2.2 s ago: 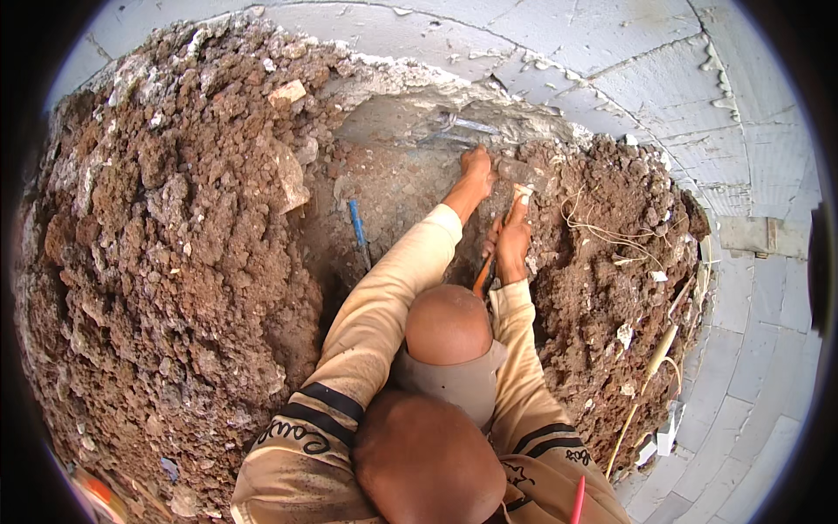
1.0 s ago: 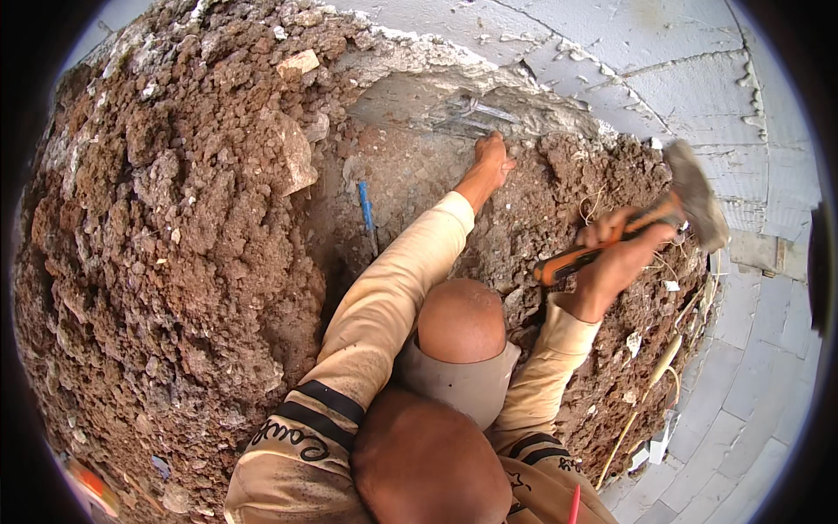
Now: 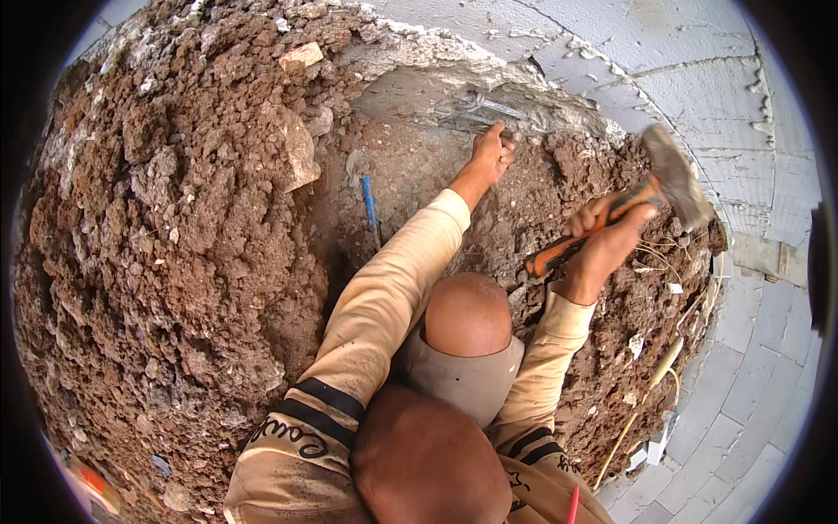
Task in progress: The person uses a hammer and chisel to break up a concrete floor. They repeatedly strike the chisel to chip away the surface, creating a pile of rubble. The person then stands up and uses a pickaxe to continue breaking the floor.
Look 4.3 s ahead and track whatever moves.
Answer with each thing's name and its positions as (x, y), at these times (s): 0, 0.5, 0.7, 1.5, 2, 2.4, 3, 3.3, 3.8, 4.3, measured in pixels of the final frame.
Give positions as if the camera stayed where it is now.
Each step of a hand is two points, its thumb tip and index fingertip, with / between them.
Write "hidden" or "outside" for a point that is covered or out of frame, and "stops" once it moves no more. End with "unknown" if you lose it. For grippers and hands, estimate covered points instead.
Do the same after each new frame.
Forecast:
sledgehammer with orange and black handle: (630, 206) (626, 199) (539, 191) (564, 193) (534, 190) (526, 178) (515, 185) (576, 196) (542, 189) (554, 193)
steel chisel: (501, 136) (471, 166) (494, 163) (464, 174) (468, 175) (476, 172) (471, 177) (481, 175) stops
left hand: (502, 123)/(508, 132) (465, 155)/(476, 160) (483, 148)/(492, 151) (458, 164)/(465, 168) (459, 165)/(466, 169) (469, 162)/(477, 169) (462, 163)/(471, 172) (466, 163)/(475, 172) (478, 171)/(486, 183) (484, 171)/(485, 182)
right hand: (654, 218)/(599, 215) (651, 211)/(598, 206) (545, 177)/(527, 207) (593, 185)/(553, 197) (557, 175)/(527, 199) (548, 162)/(518, 188) (541, 169)/(510, 195) (586, 181)/(550, 190) (563, 174)/(530, 187) (578, 180)/(541, 188)

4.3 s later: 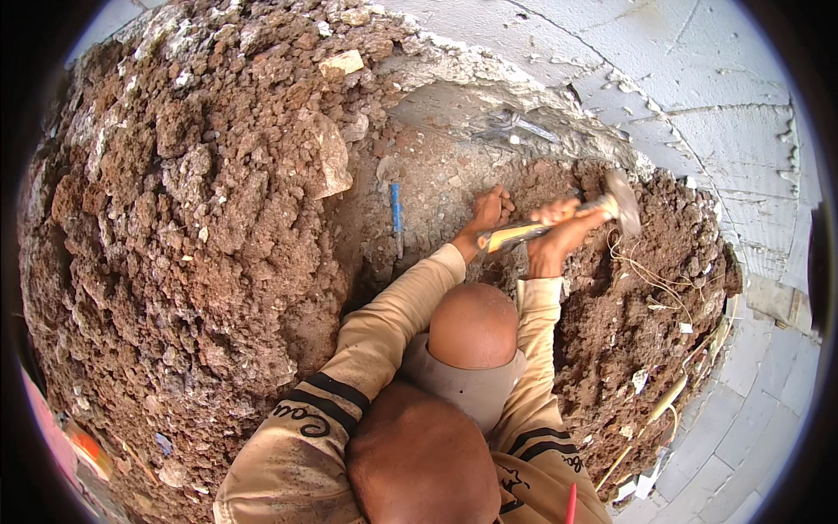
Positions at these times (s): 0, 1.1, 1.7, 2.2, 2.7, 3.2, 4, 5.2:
sledgehammer with orange and black handle: (574, 217) (680, 271) (580, 279) (553, 256) (554, 255) (555, 255) (529, 152) (551, 152)
steel chisel: (504, 198) (491, 135) (479, 112) (470, 94) hidden hidden hidden hidden
left hand: (507, 187)/(507, 199) (482, 128)/(485, 130) (479, 112)/(458, 121) (445, 134)/(435, 151) (479, 124)/(473, 150) (447, 123)/(449, 151) (478, 187)/(473, 192) (479, 196)/(474, 200)
right hand: (598, 206)/(560, 211) (711, 268)/(661, 282) (602, 266)/(554, 291) (576, 248)/(525, 279) (572, 241)/(517, 255) (581, 248)/(530, 277) (541, 175)/(552, 148) (563, 156)/(540, 136)

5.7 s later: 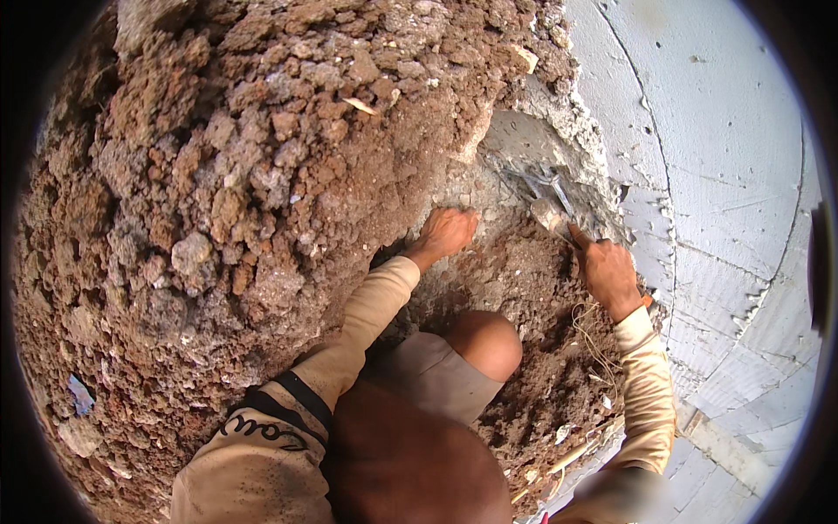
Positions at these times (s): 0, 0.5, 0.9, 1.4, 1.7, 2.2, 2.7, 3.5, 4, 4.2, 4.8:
sledgehammer with orange and black handle: (572, 240) (593, 232) (592, 292) (560, 381) (557, 382) (548, 385) (553, 409) (528, 385) stops
steel chisel: hidden hidden (493, 211) (551, 221) (545, 222) (545, 212) (567, 234) (476, 201) (476, 199) (452, 200) (465, 207)
left hand: (473, 208)/(463, 210) (467, 208)/(457, 209) (497, 204)/(489, 216) (550, 213)/(548, 221) (544, 211)/(545, 216) (541, 198)/(545, 206) (568, 227)/(570, 232) (469, 215)/(458, 213) (468, 205)/(459, 212) (448, 213)/(443, 222) (467, 206)/(463, 218)
right hand: (587, 244)/(576, 212) (602, 256)/(606, 221) (596, 312)/(603, 282) (555, 396)/(567, 375) (551, 399)/(561, 377) (545, 399)/(552, 380) (547, 424)/(556, 404) (520, 408)/(530, 384) (512, 409)/(519, 383) (517, 409)/(524, 384) (515, 406)/(518, 386)

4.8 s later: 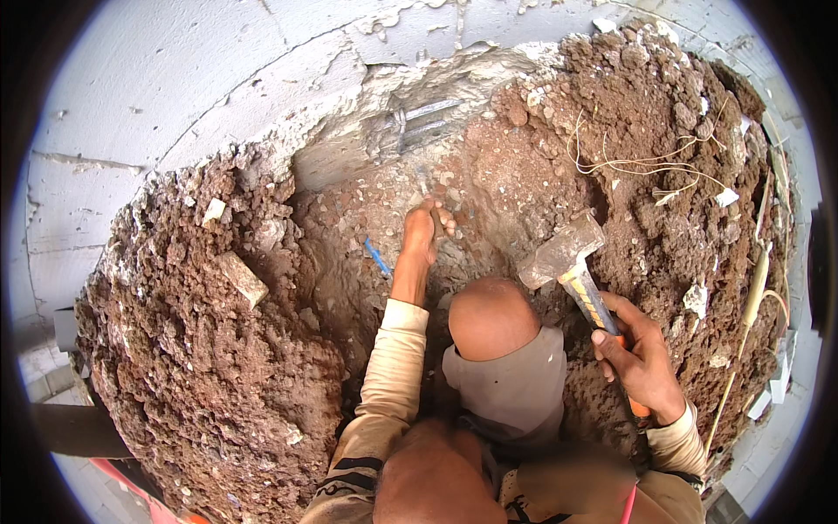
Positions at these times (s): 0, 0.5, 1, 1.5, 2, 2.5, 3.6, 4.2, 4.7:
sledgehammer with orange and black handle: (592, 303) (645, 236) (643, 199) (472, 142) (477, 161) (503, 134) (506, 156) (496, 161) (490, 166)
steel chisel: (428, 196) (469, 167) (473, 138) (461, 126) (459, 118) (470, 123) (467, 169) (458, 175) (448, 179)
left hand: (429, 194)/(439, 203) (462, 155)/(473, 164) (459, 131)/(467, 137) (441, 122)/(450, 120) (453, 116)/(468, 113) (455, 130)/(468, 130) (453, 157)/(464, 163) (451, 168)/(466, 176) (447, 183)/(462, 197)
right hand: (597, 339)/(597, 305) (636, 275)/(633, 255) (617, 224)/(622, 164) (474, 165)/(508, 173) (474, 186)/(505, 199) (504, 142)/(516, 181) (508, 161)/(517, 196) (497, 169)/(505, 199) (493, 177)/(510, 210)

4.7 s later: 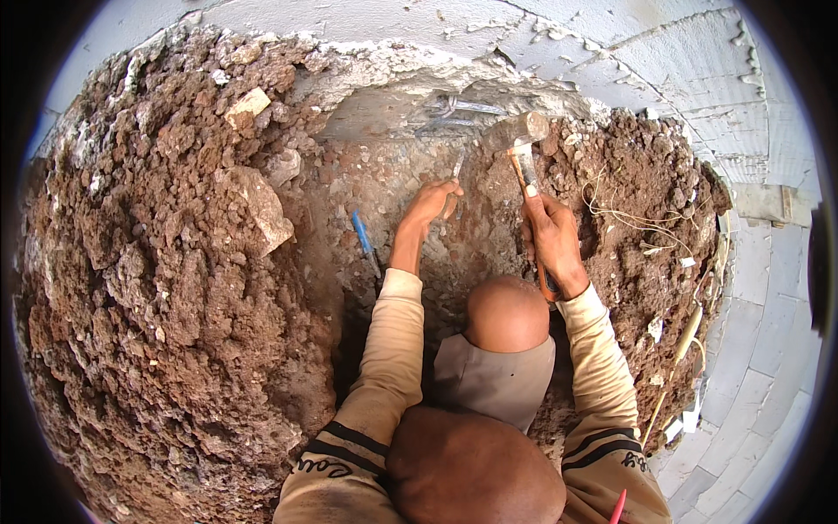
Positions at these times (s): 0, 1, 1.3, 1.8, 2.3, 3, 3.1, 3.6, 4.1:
steel chisel: (454, 176) (443, 178) (458, 170) (453, 170) (435, 163) (485, 176) (536, 166) (451, 177) (492, 196)
left hand: (454, 179)/(460, 197) (448, 182)/(454, 192) (461, 179)/(465, 192) (451, 177)/(458, 193) (441, 169)/(445, 180) (479, 175)/(485, 192) (514, 189)/(512, 208) (449, 181)/(461, 198) (489, 193)/(492, 216)

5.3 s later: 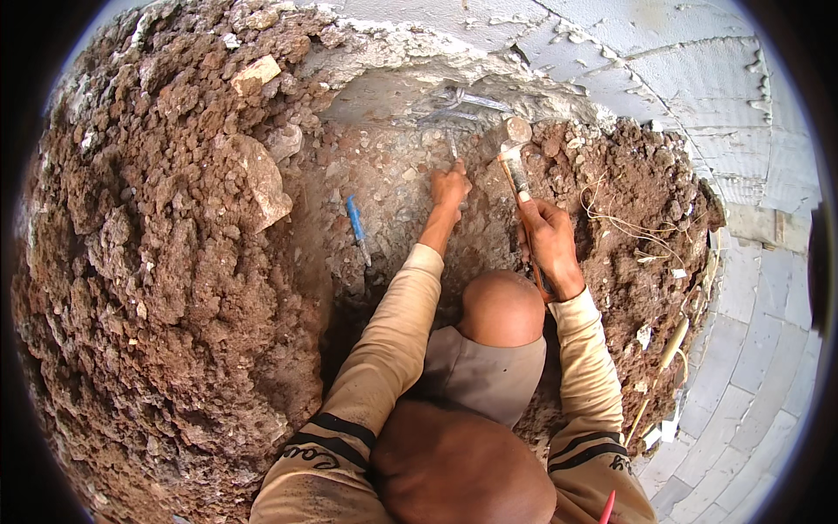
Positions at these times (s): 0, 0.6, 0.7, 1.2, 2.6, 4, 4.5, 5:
sledgehammer with orange and black handle: (519, 183) (518, 182) (522, 181) (519, 183) (526, 184) (549, 206) (579, 219) (557, 217)
steel chisel: (456, 157) (457, 158) (431, 163) (460, 159) (435, 156) (483, 141) stops
left hand: (456, 160)/(464, 176) (457, 156)/(467, 173) (446, 167)/(460, 186) (467, 159)/(474, 174) (441, 155)/(454, 169) (474, 122)/(480, 132) stops
right hand: (525, 196)/(522, 225) (522, 196)/(518, 221) (528, 197)/(522, 222) (525, 194)/(517, 218) (525, 192)/(517, 219) (506, 209)/(507, 221) (518, 200)/(518, 218) (507, 196)/(511, 214)

